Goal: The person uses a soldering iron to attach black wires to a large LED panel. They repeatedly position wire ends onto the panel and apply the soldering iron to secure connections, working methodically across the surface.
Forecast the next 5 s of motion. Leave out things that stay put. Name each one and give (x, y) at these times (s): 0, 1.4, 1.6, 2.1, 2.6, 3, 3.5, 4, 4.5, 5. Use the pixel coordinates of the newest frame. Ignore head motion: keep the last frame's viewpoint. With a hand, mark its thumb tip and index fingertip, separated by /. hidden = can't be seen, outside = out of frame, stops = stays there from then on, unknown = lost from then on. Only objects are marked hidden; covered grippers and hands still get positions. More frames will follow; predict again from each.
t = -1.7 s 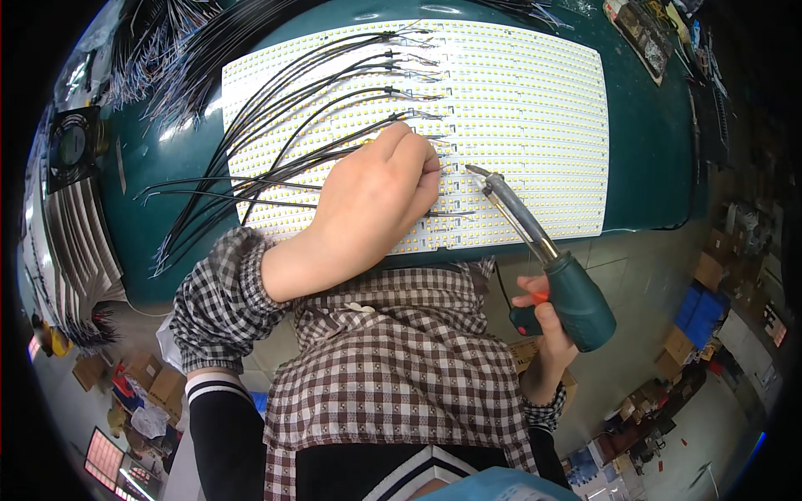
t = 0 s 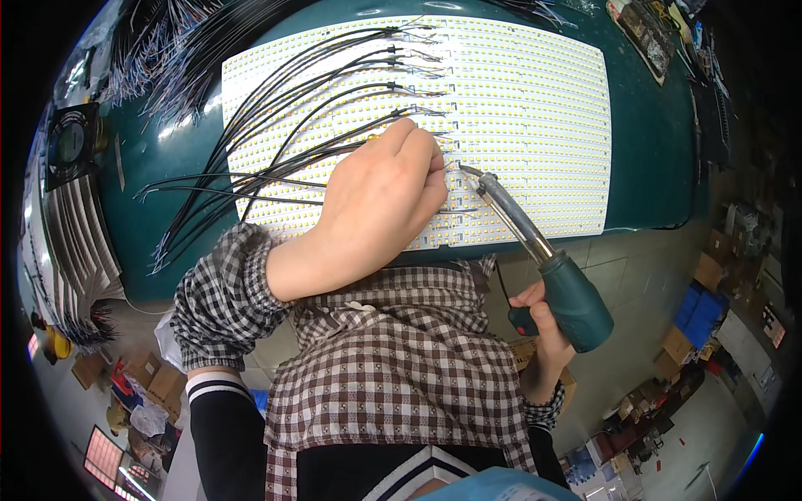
green soldering gun: (560, 272) (583, 273) (584, 274) (572, 275) (560, 278) (554, 282) (549, 279) (547, 281) (557, 279) (567, 279)
right hand: (528, 302)/(530, 293) (552, 302)/(552, 289) (552, 303)/(554, 281) (540, 306)/(549, 275) (537, 306)/(533, 285) (531, 311)/(526, 297) (523, 308)/(522, 296) (523, 308)/(523, 297) (534, 308)/(533, 280) (534, 310)/(545, 278)

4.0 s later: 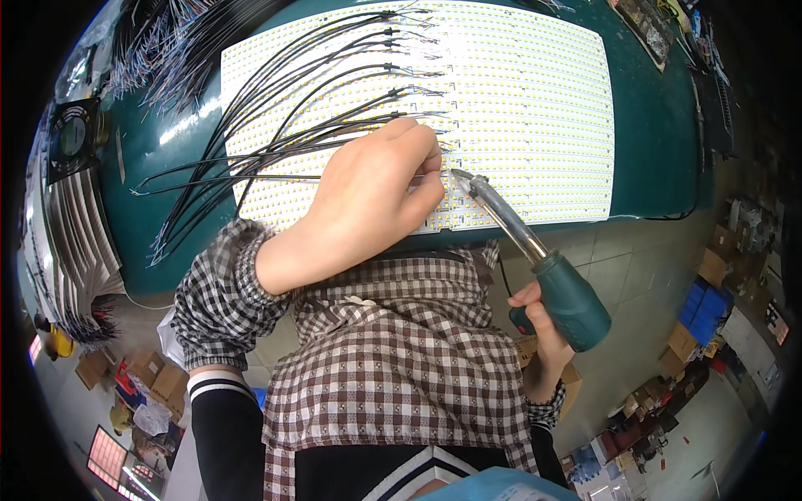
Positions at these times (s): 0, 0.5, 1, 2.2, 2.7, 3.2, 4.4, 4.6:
green soldering gun: (554, 273) (565, 271) (574, 270) (560, 272) (555, 271) (562, 272) (639, 263) (643, 264)
left hand: (429, 176)/(422, 168) (428, 178)/(422, 171) (433, 176)/(427, 169) (434, 170)/(428, 163) (433, 171)/(427, 164) (432, 171)/(426, 164) outside outside
right hand: (530, 301)/(529, 290) (541, 300)/(540, 273) (541, 303)/(552, 270) (538, 301)/(533, 288) (525, 302)/(533, 283) (538, 302)/(533, 293) (629, 296)/(611, 252) (631, 299)/(615, 253)

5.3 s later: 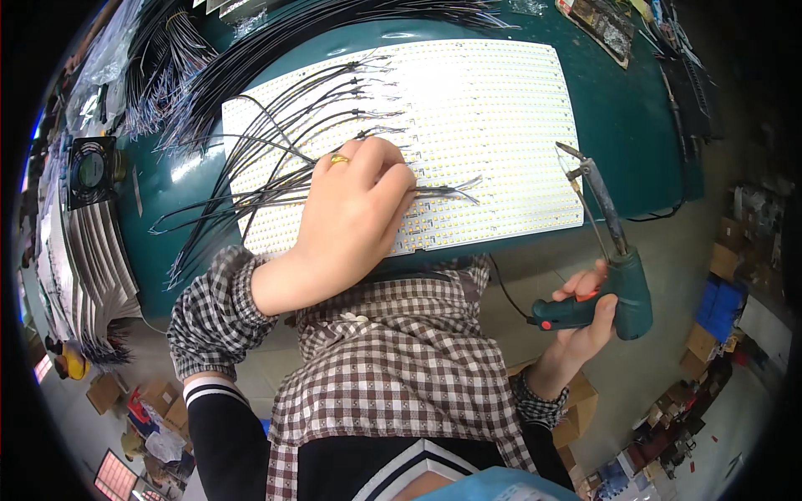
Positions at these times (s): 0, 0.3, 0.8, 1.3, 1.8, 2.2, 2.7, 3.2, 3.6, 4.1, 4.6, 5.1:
green soldering gun: (624, 267) (620, 271) (605, 270) (575, 280) (552, 282) (535, 284) (529, 286) (527, 286) (533, 286) (538, 272) (583, 234) (587, 237)
curved black wire: (283, 135) (291, 122) (271, 150) (274, 144) (276, 145) (275, 146) (277, 147) (276, 146) (277, 147) hidden hidden hidden
black wire: (298, 155) (319, 147) (336, 146) stops
left hand: (401, 195)/(406, 183) (454, 192)/(467, 179) (397, 218)/(393, 213) (405, 209)/(398, 206) (406, 209)/(400, 205) (407, 209)/(399, 207) (407, 213)/(399, 211) (405, 210)/(400, 212) (404, 212)/(399, 214) (392, 212)/(385, 216) (369, 129)/(356, 131) (363, 119)/(352, 125)
right hand: (612, 301)/(597, 257) (608, 308)/(594, 262) (593, 307)/(579, 260) (556, 318)/(555, 275) (531, 318)/(531, 280) (504, 320)/(512, 300) (507, 314)/(507, 304) (507, 314)/(507, 304) (511, 316)/(511, 307) (515, 290)/(508, 275) (572, 255)/(559, 216) (571, 257)/(559, 221)

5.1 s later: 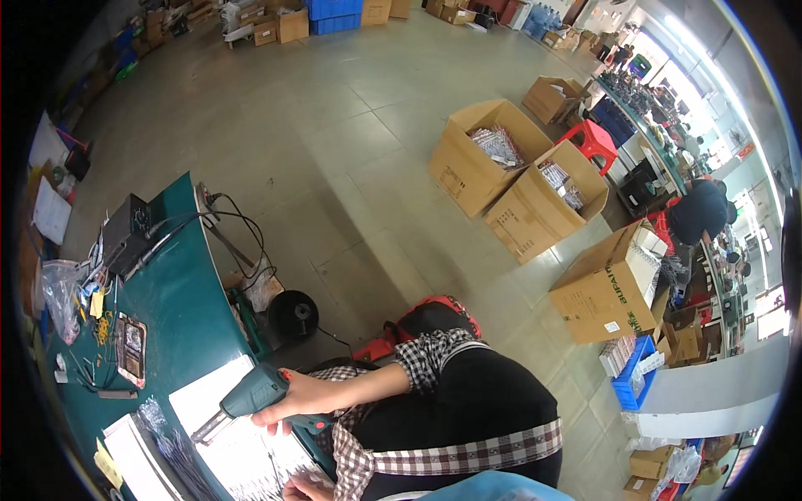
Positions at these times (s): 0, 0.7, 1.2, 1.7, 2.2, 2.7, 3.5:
green soldering gun: (246, 396) (235, 412) (245, 417) (242, 405) (243, 401) (248, 392) (277, 377)
left hand: (283, 471)/(290, 476) (291, 480)/(292, 482) (299, 484)/(299, 483) (317, 479)/(309, 481) (310, 470)/(308, 476) (311, 480)/(303, 481) (312, 479)/(311, 482)
right hand: (258, 423)/(251, 413) (248, 440)/(246, 432) (256, 437)/(253, 427) (266, 417)/(256, 410) (264, 415)/(258, 405) (270, 406)/(262, 394) (305, 393)/(292, 378)

